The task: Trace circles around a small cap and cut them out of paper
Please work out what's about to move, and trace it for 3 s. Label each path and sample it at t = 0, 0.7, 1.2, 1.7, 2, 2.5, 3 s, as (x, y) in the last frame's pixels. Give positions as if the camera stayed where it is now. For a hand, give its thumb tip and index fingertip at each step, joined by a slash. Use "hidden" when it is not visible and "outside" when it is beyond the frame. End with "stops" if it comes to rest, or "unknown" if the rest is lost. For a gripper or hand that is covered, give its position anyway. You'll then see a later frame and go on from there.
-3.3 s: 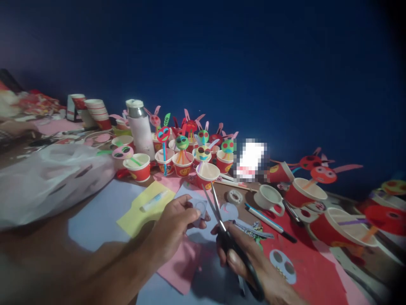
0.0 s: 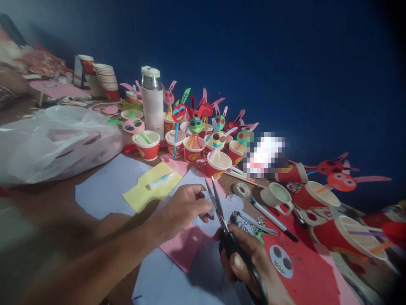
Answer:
left hand: (215, 207)/(214, 206) (214, 199)/(213, 201) (217, 202)/(219, 207) (215, 205)/(216, 209) (214, 205)/(216, 207) (213, 204)/(214, 207) (217, 198)/(215, 202)
right hand: (230, 256)/(218, 244) (231, 253)/(222, 243) (230, 249)/(219, 240) (228, 253)/(216, 244) (227, 252)/(215, 243) (226, 251)/(217, 245) (229, 243)/(219, 239)

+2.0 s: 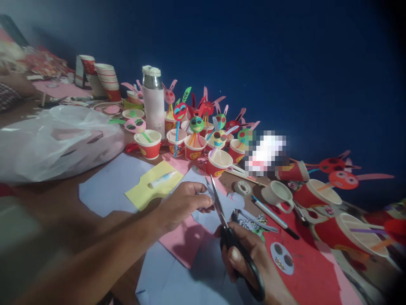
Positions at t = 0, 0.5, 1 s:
right hand: (228, 247)/(216, 240) (227, 247)/(218, 241) (230, 239)/(220, 235)

